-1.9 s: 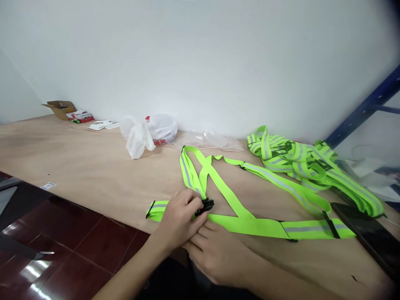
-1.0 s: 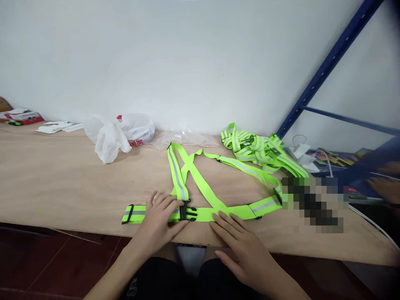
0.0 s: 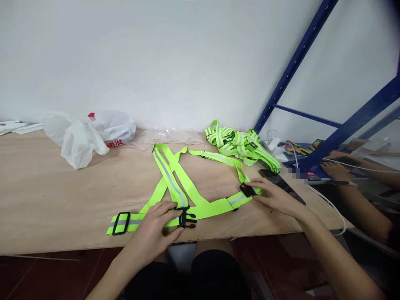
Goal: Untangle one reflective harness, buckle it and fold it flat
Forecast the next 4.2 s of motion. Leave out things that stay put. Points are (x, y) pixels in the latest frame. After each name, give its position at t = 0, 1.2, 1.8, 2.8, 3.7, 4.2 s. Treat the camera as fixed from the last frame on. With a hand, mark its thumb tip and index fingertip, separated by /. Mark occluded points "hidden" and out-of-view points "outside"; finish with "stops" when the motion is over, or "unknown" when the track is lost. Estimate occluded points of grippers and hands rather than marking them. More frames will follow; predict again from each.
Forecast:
neon green reflective harness: (191, 190) (186, 187) (180, 181) (180, 185) (173, 192) (172, 195)
left hand: (179, 224)/(184, 214) (170, 222)/(173, 208) (168, 220)/(169, 206) unknown
right hand: (252, 194)/(244, 184) (222, 193)/(219, 178) (199, 213)/(196, 195) (206, 214)/(197, 191) (227, 217)/(221, 198) (227, 221)/(219, 200)

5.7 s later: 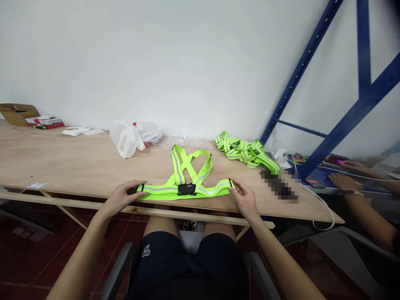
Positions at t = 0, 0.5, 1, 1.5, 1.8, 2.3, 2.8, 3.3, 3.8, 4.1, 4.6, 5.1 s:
neon green reflective harness: (190, 176) (191, 176) (191, 176) (191, 178) (191, 178) (191, 176) (192, 177) (193, 178) (197, 177) (195, 177) (194, 178) (198, 179)
left hand: (147, 193)/(149, 183) (148, 194)/(150, 183) (149, 194)/(150, 183) (148, 194)/(150, 183) (148, 194)/(150, 183) (146, 193)/(149, 182) (147, 196)/(150, 185) (154, 198)/(158, 187) (173, 202)/(176, 181) (191, 213)/(193, 193) (184, 208)/(192, 192) (186, 205)/(193, 189)
right hand: (229, 186)/(229, 179) (236, 183)/(233, 177) (234, 182)/(231, 177) (228, 190)/(227, 182) (230, 187)/(227, 181) (228, 195)/(225, 186) (235, 200)/(230, 191) (240, 202)/(235, 193) (239, 194)/(236, 179) (206, 179)/(199, 172) (195, 172)/(192, 169) (200, 158)/(196, 157)

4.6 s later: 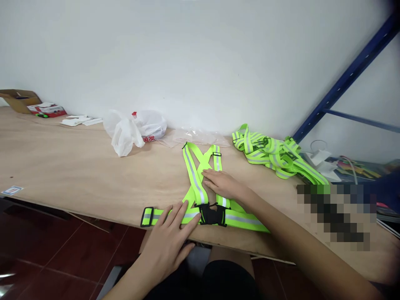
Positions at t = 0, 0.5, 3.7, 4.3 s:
neon green reflective harness: (203, 192) (208, 193) (207, 187) (207, 183)
right hand: (205, 181)/(200, 175) (212, 162)/(207, 159) (215, 153)/(214, 154) (217, 152)/(216, 156)

